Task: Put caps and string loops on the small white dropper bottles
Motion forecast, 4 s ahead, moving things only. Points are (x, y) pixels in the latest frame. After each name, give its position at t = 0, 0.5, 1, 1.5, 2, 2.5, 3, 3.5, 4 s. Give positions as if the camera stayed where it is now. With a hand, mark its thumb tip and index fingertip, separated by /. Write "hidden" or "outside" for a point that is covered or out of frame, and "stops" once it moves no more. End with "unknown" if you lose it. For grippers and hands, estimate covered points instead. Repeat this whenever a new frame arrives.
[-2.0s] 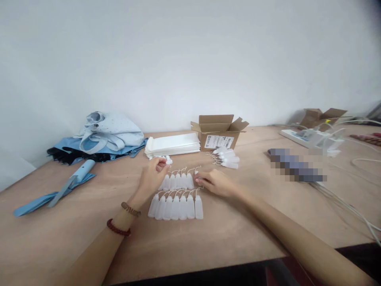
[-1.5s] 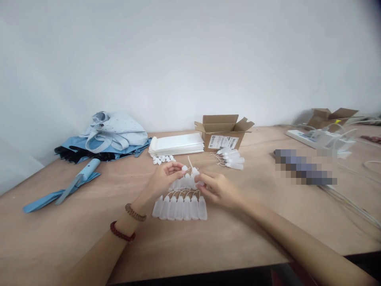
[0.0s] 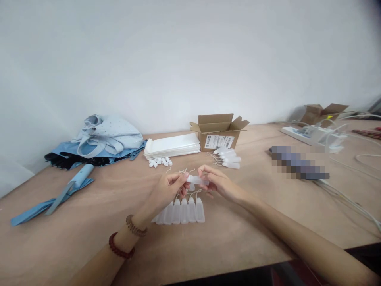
small white dropper bottle: (196, 180) (197, 179) (196, 179) (196, 177) (195, 181) (193, 180) (195, 184) (228, 145) (225, 145)
small white bottle cap: (187, 178) (187, 176) (186, 176) (187, 178) (186, 181) (186, 180) (189, 185) (222, 145) (218, 145)
left hand: (187, 174)/(189, 186) (189, 174)/(190, 183) (188, 174)/(186, 188) (188, 177)/(188, 185) (190, 177)/(190, 192) (188, 176)/(190, 192) (194, 187)/(189, 194) (152, 165)/(155, 163) (153, 168)/(156, 163)
right hand: (203, 178)/(202, 176) (201, 176)/(202, 175) (199, 173)/(200, 175) (199, 180)/(194, 177) (199, 180)/(194, 182) (198, 175)/(195, 185) (195, 174)/(207, 184) (232, 146)/(228, 141) (228, 145)/(228, 142)

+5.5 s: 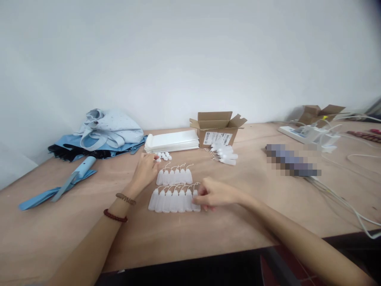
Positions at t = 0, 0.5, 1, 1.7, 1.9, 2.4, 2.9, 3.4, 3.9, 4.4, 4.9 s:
small white dropper bottle: (196, 201) (204, 185) (197, 179) (194, 174) (194, 176) (193, 176) (193, 177) (190, 170) stops
small white bottle cap: (158, 160) (176, 167) (186, 176) (185, 171) (186, 172) (186, 172) (185, 174) (182, 169) (182, 170) stops
left hand: (158, 162)/(160, 160) (177, 168)/(177, 166) (187, 178)/(190, 175) (186, 176)/(190, 172) (185, 172)/(187, 175) (186, 173)/(188, 178) (187, 174)/(189, 176) (183, 165)/(183, 179) (182, 165)/(184, 180) (185, 168)/(187, 176) (184, 170)/(183, 179)
right hand: (197, 201)/(209, 211) (204, 187)/(212, 194) (194, 178)/(204, 188) (194, 168)/(192, 181) (193, 168)/(191, 182) (192, 167)/(190, 182) (192, 166)/(191, 184) (189, 172)/(186, 173) (190, 171)/(189, 175) (192, 170)/(192, 175) (193, 167)/(201, 180)

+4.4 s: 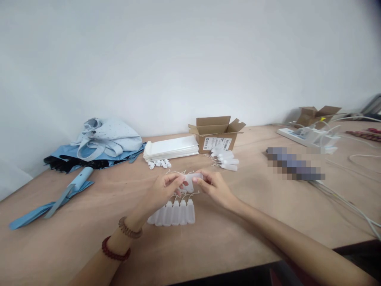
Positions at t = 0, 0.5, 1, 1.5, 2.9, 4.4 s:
small white dropper bottle: (193, 177) (192, 179) (209, 156) (225, 149) (223, 153) hidden
small white bottle cap: (185, 178) (185, 180) (202, 155) hidden hidden hidden
small white bottle cap: hidden hidden hidden hidden (159, 166) (183, 173)
left hand: (186, 177)/(188, 185) (185, 179)/(184, 189) (165, 169)/(167, 174) (154, 170)/(157, 167) (160, 168)/(164, 164) (186, 174)/(187, 171)
right hand: (193, 179)/(193, 184) (193, 175)/(202, 189) (211, 155)/(216, 167) (228, 148)/(230, 150) (192, 193)/(189, 190) (191, 182)/(195, 181)

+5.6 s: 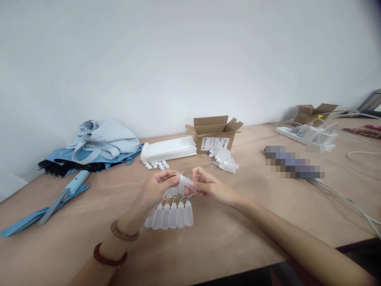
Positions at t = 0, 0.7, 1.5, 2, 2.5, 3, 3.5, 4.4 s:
small white dropper bottle: (188, 182) (188, 184) (186, 180) (187, 180) (189, 179) (190, 179) (205, 154) (221, 146)
small white bottle cap: (179, 177) (182, 181) (181, 182) (183, 183) (184, 181) (184, 183) (199, 154) (215, 146)
left hand: (180, 178)/(181, 176) (183, 183)/(184, 181) (185, 184)/(185, 183) (184, 183)/(184, 192) (185, 183)/(186, 189) (185, 185)/(183, 197) (166, 173)/(167, 171) (160, 170)/(166, 170)
right hand: (189, 182)/(195, 179) (191, 176)/(198, 179) (195, 178)/(192, 177) (195, 177)/(191, 178) (195, 170)/(196, 182) (195, 170)/(201, 183) (209, 150)/(208, 156) (226, 146)/(221, 143)

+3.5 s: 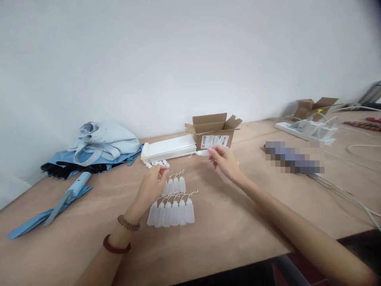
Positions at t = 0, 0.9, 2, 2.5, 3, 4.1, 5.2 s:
small white dropper bottle: (204, 153) (221, 144) (218, 147) (216, 149) (216, 149) hidden hidden
small white dropper bottle: (190, 211) (190, 211) (190, 211) (189, 213) (194, 212) (191, 189) (192, 183)
small white bottle cap: (198, 153) (214, 144) hidden hidden hidden hidden hidden
small white bottle cap: hidden hidden (164, 170) (164, 170) (160, 169) (184, 183) (183, 179)
left hand: (166, 172)/(168, 171) (160, 170)/(166, 170) (162, 172)/(166, 173) (159, 173)/(167, 174) (156, 169)/(164, 170) (184, 185)/(184, 180) (184, 184)/(182, 174)
right hand: (208, 149)/(208, 155) (226, 144)/(220, 141) (219, 151)/(216, 144) (189, 210)/(187, 214) (192, 217)/(192, 224) (197, 197)/(194, 200) (195, 180)/(193, 184)

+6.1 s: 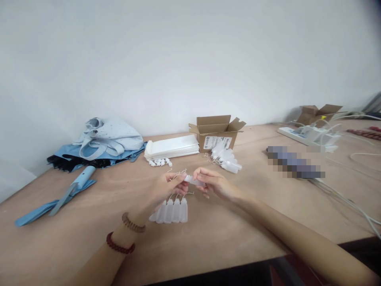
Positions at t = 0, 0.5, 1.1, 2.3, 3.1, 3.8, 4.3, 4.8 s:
small white dropper bottle: (194, 180) (194, 182) (194, 181) (196, 177) (213, 154) (224, 147) (224, 151) (224, 151)
small white bottle cap: (186, 178) (187, 180) (186, 179) (189, 180) (206, 154) hidden hidden hidden
left hand: (189, 176)/(189, 183) (188, 178)/(186, 192) (188, 176)/(187, 192) (189, 178)/(193, 188) (174, 170)/(175, 169) (171, 164)/(172, 163) (172, 165)/(172, 167) (174, 168)/(174, 167)
right hand: (197, 177)/(196, 181) (197, 177)/(196, 182) (198, 175)/(197, 178) (201, 175)/(196, 176) (218, 153)/(215, 152) (230, 152)/(225, 148) (232, 148)/(228, 147) (194, 190)/(185, 185)

